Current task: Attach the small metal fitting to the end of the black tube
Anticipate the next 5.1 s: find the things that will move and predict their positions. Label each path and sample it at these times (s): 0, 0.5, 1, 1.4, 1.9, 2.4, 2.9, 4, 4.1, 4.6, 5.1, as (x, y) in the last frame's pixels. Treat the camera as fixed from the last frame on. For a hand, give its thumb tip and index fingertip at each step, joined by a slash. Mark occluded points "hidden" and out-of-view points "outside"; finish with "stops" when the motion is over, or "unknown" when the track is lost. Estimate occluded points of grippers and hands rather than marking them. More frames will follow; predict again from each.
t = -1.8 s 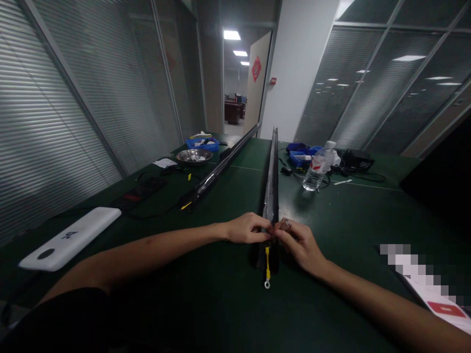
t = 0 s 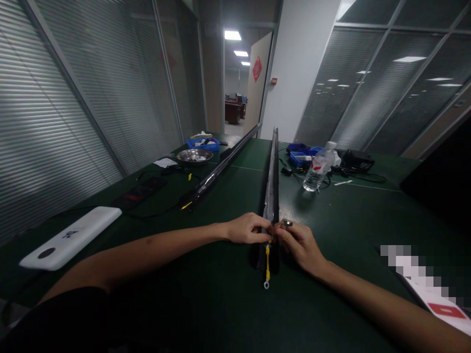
right hand: (277, 230)/(274, 239) (278, 229)/(272, 240) (277, 229)/(280, 246) (277, 229)/(278, 244) (278, 229)/(277, 243) (276, 229)/(282, 247) (277, 228)/(280, 246) (279, 228)/(282, 247) (278, 229)/(280, 246) (280, 227)/(283, 246) (282, 225)/(282, 242)

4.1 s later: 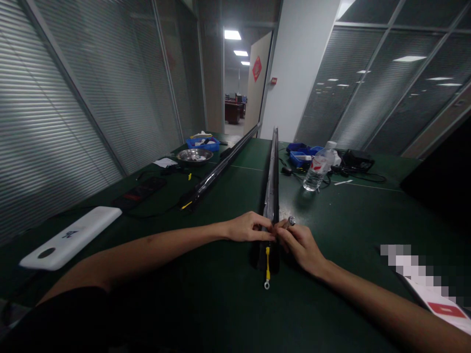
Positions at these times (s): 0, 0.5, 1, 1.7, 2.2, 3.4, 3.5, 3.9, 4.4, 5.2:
right hand: (278, 229)/(280, 245) (281, 226)/(283, 245) (282, 225)/(282, 242) (279, 227)/(281, 244) (277, 226)/(279, 243) (275, 229)/(277, 242) (275, 230)/(274, 240) stops

